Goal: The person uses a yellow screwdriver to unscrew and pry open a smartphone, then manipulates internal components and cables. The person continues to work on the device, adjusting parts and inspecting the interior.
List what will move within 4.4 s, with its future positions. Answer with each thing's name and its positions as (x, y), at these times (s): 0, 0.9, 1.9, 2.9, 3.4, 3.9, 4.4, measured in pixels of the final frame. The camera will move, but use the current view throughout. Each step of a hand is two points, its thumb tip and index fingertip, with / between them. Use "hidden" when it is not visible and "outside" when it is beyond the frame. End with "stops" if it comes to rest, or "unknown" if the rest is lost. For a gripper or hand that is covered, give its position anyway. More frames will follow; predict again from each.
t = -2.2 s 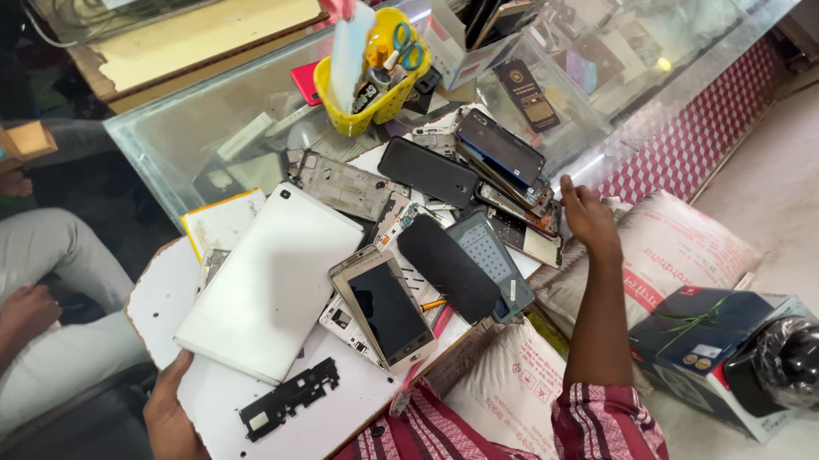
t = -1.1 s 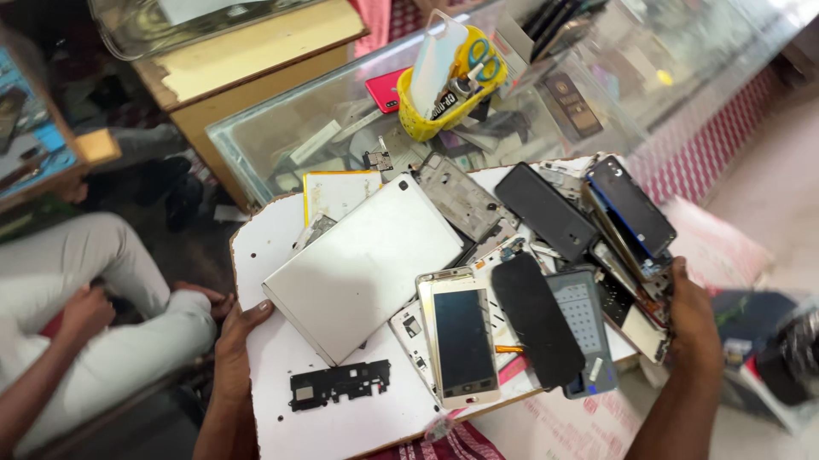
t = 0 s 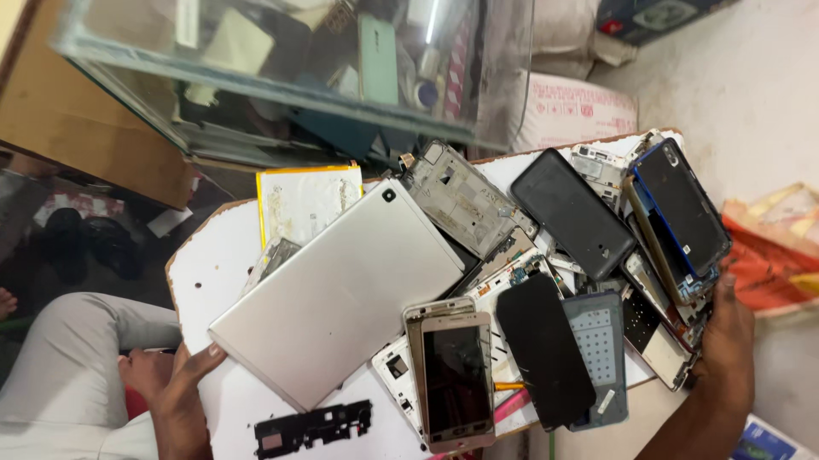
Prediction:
white board piled with phone parts: (448, 307) (520, 319) (443, 368) (485, 406) (495, 408) (511, 456) (511, 456)
gold smartphone: (456, 377) (456, 377) (456, 377) (456, 377) (456, 377) (456, 377) outside
yellow screwdriver: (509, 386) (509, 386) (509, 386) (509, 386) (509, 386) (509, 386) outside
black rounded phone panel: (545, 351) (545, 351) (545, 351) (545, 351) (545, 351) (545, 351) (616, 457)
left hand: (219, 348)/(212, 335) outside/(44, 264) (147, 408)/(173, 358) outside/(187, 442) outside/(207, 456) outside outside/(504, 451)
right hand: (733, 273)/(697, 274) outside/(805, 346) (803, 328)/(746, 338) outside/(815, 371) outside/(792, 377) outside outside

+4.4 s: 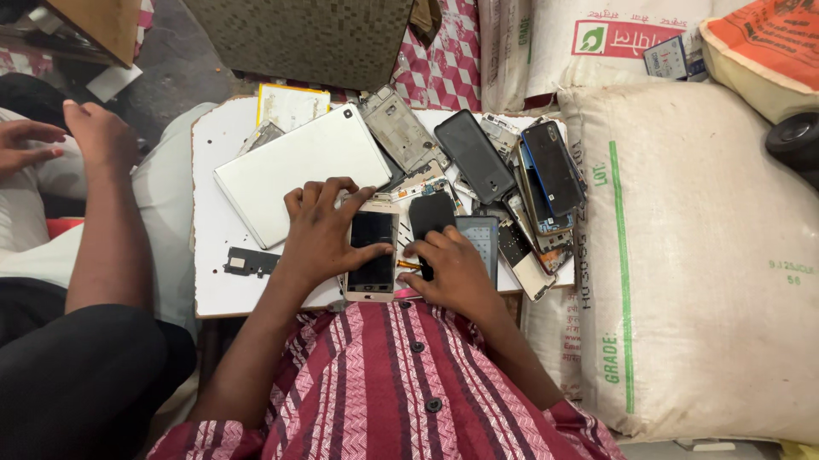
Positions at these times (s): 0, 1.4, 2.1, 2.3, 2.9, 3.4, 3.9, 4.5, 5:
yellow screwdriver: (408, 264) hidden (430, 226) (443, 227) (435, 210) (433, 211) (410, 253) (420, 245) (429, 219)
left hand: (393, 251)/(370, 189) (373, 245)/(358, 198) (372, 227)/(362, 201) (375, 223)/(370, 200) (377, 216)/(375, 206) (378, 217)/(375, 208) (378, 216)/(375, 206) (379, 218)/(375, 207) (383, 226)/(376, 211)
right hand: (400, 280)/(410, 256) (409, 247)/(417, 240) (418, 230)/(417, 205) (433, 231)/(440, 222) (442, 214)/(435, 205) (438, 214)/(432, 206) (393, 258)/(398, 243) (405, 245)/(404, 234) (412, 219)/(412, 211)

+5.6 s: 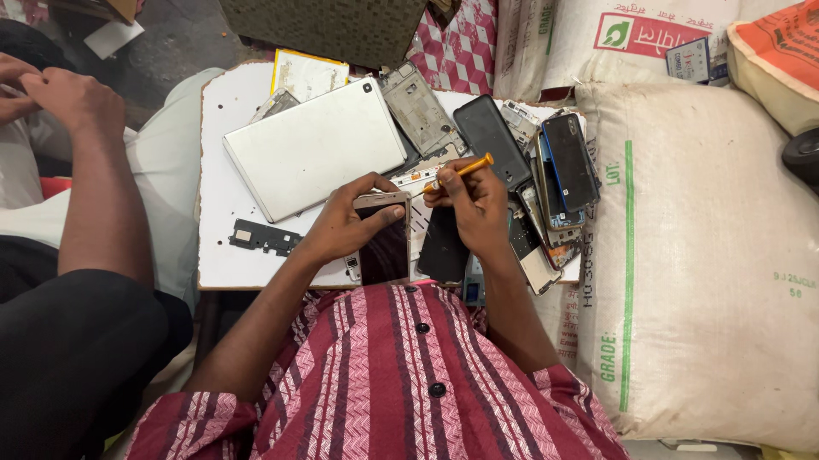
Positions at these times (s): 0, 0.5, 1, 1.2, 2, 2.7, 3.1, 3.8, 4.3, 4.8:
gold smartphone: (384, 239) (387, 238) (380, 241) (380, 242) (385, 250) (392, 258) (387, 252) (390, 256) stops
yellow screwdriver: (457, 174) (452, 185) (449, 192) (449, 194) (457, 219) (459, 269) (466, 265) (457, 231) (437, 237) (439, 233)
left hand: (402, 213)/(394, 198) (405, 222)/(397, 189) (381, 193)/(411, 194) (374, 197)/(408, 198) (388, 217)/(414, 212) (377, 208)/(432, 218) (365, 194)/(423, 214) (373, 195)/(424, 215) (381, 195)/(428, 216) (384, 196)/(429, 217)
right hand: (449, 170)/(443, 170) (453, 179)/(442, 181) (449, 187)/(437, 191) (450, 191)/(439, 194) (459, 217)/(447, 214) (436, 268)/(437, 258) (447, 261)/(446, 250) (450, 232)/(441, 226) (426, 243)/(419, 235) (426, 236)/(417, 234)

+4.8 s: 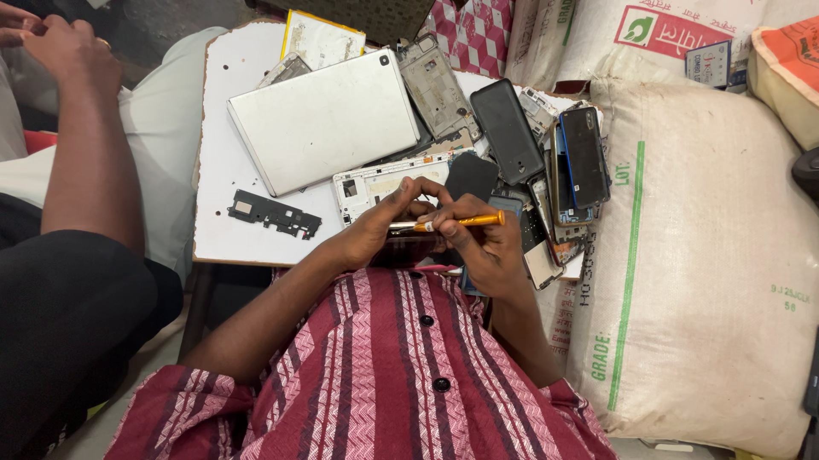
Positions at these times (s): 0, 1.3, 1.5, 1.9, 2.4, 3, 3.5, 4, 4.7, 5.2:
gold smartphone: (404, 244) (408, 230) (410, 234) (412, 234) (421, 236) (411, 237) (411, 240) (419, 251) (408, 235) (415, 202)
yellow screwdriver: (458, 222) (480, 237) (478, 235) (481, 232) (477, 214) (468, 225) (478, 228) (472, 230) (469, 218) (491, 172)
left hand: (406, 178)/(447, 204) (429, 244)/(427, 212) (427, 233)/(424, 206) (422, 243)/(424, 216) (429, 248)/(434, 217) (413, 253)/(420, 225) (417, 258)/(422, 242) (433, 277)/(446, 226) (388, 200)/(446, 217) (435, 155)/(464, 161)
right hand: (445, 224)/(435, 222) (463, 236)/(459, 233) (462, 234)/(459, 231) (470, 230)/(463, 225) (475, 213)/(464, 209) (457, 226)/(448, 223) (456, 231)/(454, 224) (448, 240)/(453, 230) (449, 230)/(454, 214) (480, 179)/(481, 166)

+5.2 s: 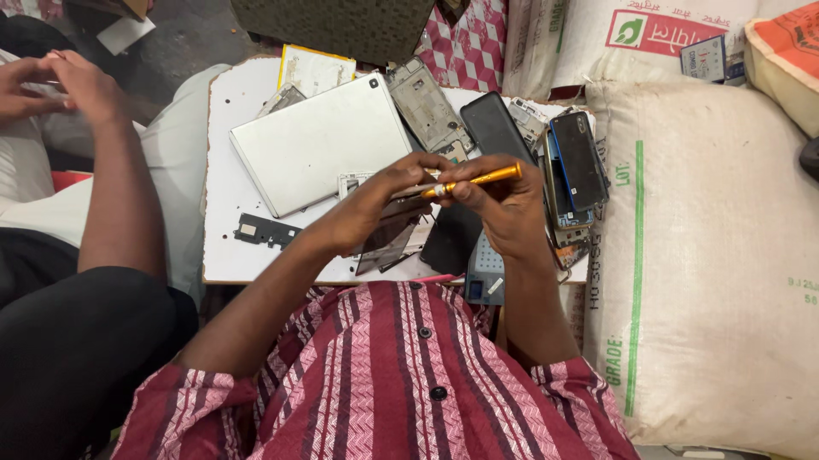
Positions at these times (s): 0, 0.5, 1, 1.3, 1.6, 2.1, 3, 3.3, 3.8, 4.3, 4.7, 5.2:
gold smartphone: (402, 213) (395, 226) (393, 236) (393, 240) (392, 241) (390, 238) (399, 236) (395, 238) (395, 241) (395, 234) (404, 227) (408, 230)
yellow screwdriver: (471, 180) (469, 164) (455, 170) (448, 162) (447, 163) (449, 162) (427, 238) (426, 221) (421, 221) (436, 223) (444, 235) (447, 242)
cracked dark screen panel: (388, 249) (392, 259) (391, 280) (390, 291) stops
left hand: (415, 168)/(447, 172) (421, 133)/(470, 150) (417, 140)/(467, 157) (407, 135)/(456, 147) (401, 142)/(450, 157) (394, 138)/(448, 175) (386, 150)/(438, 138) (393, 156)/(438, 141) (402, 166)/(441, 143) (402, 209)/(443, 163) (418, 260)/(421, 164) (422, 262)/(424, 163)
right hand: (460, 188)/(461, 176) (457, 173)/(457, 163) (444, 179)/(442, 169) (441, 167)/(438, 163) (440, 160)/(436, 161) (443, 158)/(438, 160) (408, 217)/(413, 191) (409, 220)/(420, 194) (408, 230)/(420, 206) (432, 228)/(434, 208) (434, 232)/(437, 220) (430, 238)/(431, 224)

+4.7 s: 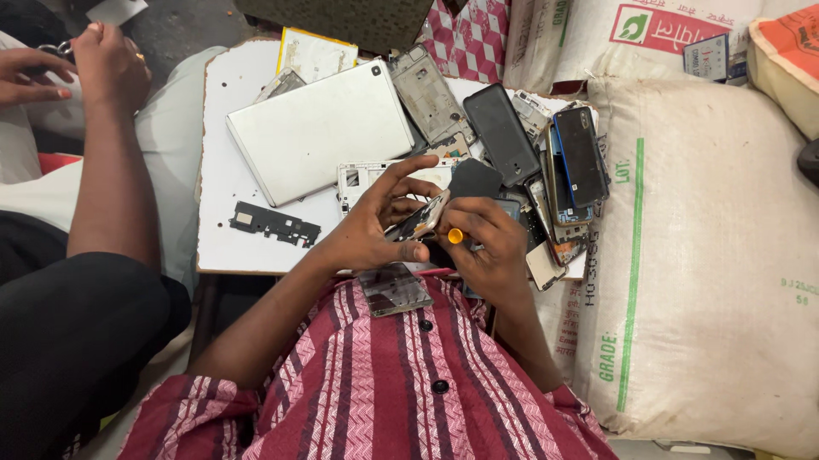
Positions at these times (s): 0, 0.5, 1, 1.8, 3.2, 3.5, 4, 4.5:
gold smartphone: (411, 226) (414, 229) (409, 234) (392, 240) stops
yellow screwdriver: (450, 235) (454, 242) (441, 245) (437, 225) (449, 210) (447, 202) (452, 205) (455, 226)
left hand: (425, 261)/(429, 162) (428, 264)/(431, 161) (417, 256)/(426, 155) (408, 223)/(434, 163) (424, 183)/(446, 195) (420, 183)/(443, 197) (422, 183)/(444, 197) (419, 180)/(438, 190)

